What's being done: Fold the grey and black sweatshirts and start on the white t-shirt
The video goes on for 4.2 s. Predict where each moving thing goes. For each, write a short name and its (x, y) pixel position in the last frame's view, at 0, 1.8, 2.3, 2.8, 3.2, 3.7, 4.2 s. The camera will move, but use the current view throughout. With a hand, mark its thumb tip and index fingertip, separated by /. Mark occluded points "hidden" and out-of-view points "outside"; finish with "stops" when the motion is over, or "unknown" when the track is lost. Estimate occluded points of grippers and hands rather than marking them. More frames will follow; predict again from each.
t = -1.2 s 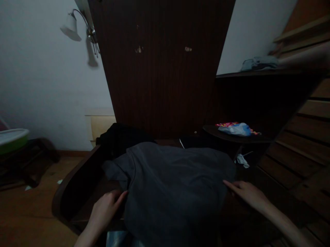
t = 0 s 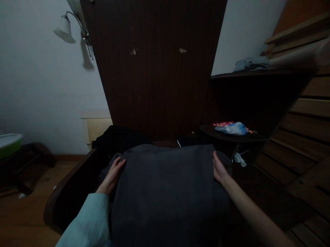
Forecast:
grey sweatshirt: (168, 189) (173, 192) (172, 192) (177, 195) (177, 194) (177, 194) (176, 185)
left hand: (124, 159)/(123, 156) (122, 178)/(124, 180) (113, 174)/(117, 173) (109, 184)/(103, 180) (137, 170)/(137, 162) (139, 156)/(138, 150) (135, 143)/(134, 140)
right hand: (212, 149)/(198, 152) (218, 185)/(216, 188) (222, 175)/(222, 175) (244, 181)/(248, 185) (211, 168)/(212, 168) (197, 154)/(198, 151) (204, 135)/(204, 133)

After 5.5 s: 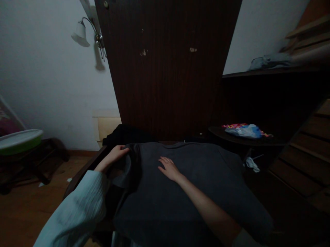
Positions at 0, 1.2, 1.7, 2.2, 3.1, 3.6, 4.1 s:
grey sweatshirt: (183, 189) (188, 186) stops
left hand: (132, 150)/(130, 154) (144, 162)/(141, 162) (144, 166)/(142, 165) (143, 164)/(142, 164) (142, 155)/(147, 150) (138, 149)/(138, 145) (140, 162)/(137, 163)
right hand: (159, 168)/(158, 161) (162, 166)/(163, 167) (160, 164)/(161, 166) (159, 168)/(160, 164) (160, 172)/(159, 165) (165, 168)/(163, 162) (166, 164)/(166, 158)

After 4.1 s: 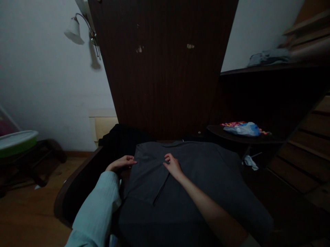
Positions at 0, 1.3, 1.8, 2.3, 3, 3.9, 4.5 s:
grey sweatshirt: (187, 188) (187, 188) (185, 188) (186, 188) (182, 189) (182, 187) (178, 187)
left hand: (138, 162)/(134, 163) (140, 154)/(139, 153) stops
right hand: (164, 164)/(164, 158) (165, 164)/(164, 160) (160, 165)/(161, 157) (162, 155)/(166, 148) (203, 156)/(202, 153) (239, 175)/(237, 173) (215, 184)/(209, 185)

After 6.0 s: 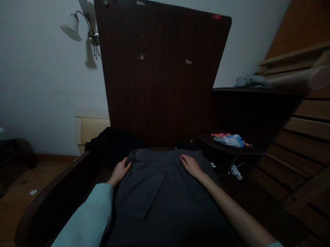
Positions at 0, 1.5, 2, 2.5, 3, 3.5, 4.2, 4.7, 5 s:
grey sweatshirt: (170, 196) (170, 189) (170, 188) (169, 187) (168, 190) (169, 193) (171, 196) (169, 198) (168, 198)
left hand: (132, 162)/(131, 163) (132, 162)/(131, 161) (160, 164)/(161, 159) (180, 170)/(181, 168) (178, 166)/(177, 164) (174, 170)/(173, 168) (179, 172)/(180, 171) (179, 174)/(180, 165) (179, 175)/(179, 165)
right hand: (181, 160)/(179, 161) (197, 152)/(196, 152) (196, 154)/(194, 155) (195, 154)/(194, 157) (191, 150)/(194, 155) (195, 153)/(194, 156) (209, 167)/(207, 163) (212, 192)/(209, 186) (198, 201)/(196, 198)

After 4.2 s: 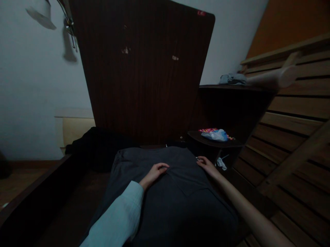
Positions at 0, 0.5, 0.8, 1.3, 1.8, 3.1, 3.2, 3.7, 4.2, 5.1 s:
left hand: (168, 169)/(169, 168) (168, 171)/(169, 162) (168, 172)/(169, 162) (168, 173)/(170, 162) (167, 170)/(169, 162) (163, 168)/(166, 163) (163, 167)/(166, 163) (161, 171)/(167, 167) (146, 157)/(148, 155) (116, 159)/(119, 156)
right hand: (197, 161)/(196, 158) (199, 185)/(196, 180) (187, 195)/(185, 192) (199, 179)/(197, 179) (199, 185)/(197, 179) (206, 188)/(202, 187) (206, 188)/(202, 187) (203, 187)/(202, 190) (157, 175)/(155, 175) (148, 172)/(149, 172)

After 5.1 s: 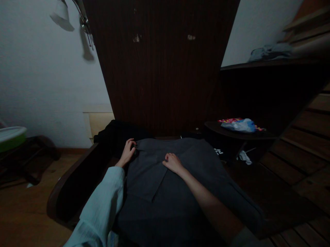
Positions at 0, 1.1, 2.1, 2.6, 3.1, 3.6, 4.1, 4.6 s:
grey sweatshirt: (178, 185) (177, 186) (192, 189) (190, 191) (193, 188) (191, 184) stops
left hand: (135, 148)/(137, 145) (139, 157)/(138, 158) (168, 185)/(166, 168) (141, 225)/(143, 216) (189, 221)/(185, 207) (156, 149)/(157, 144) (154, 153)/(153, 145) (158, 156)/(166, 154)
right hand: (164, 162)/(165, 162) (157, 166)/(155, 163) (159, 157)/(157, 158) (160, 159)/(157, 159) (160, 149)/(160, 145) (165, 149)/(167, 143) (168, 152)/(163, 151) (168, 151)/(163, 149)

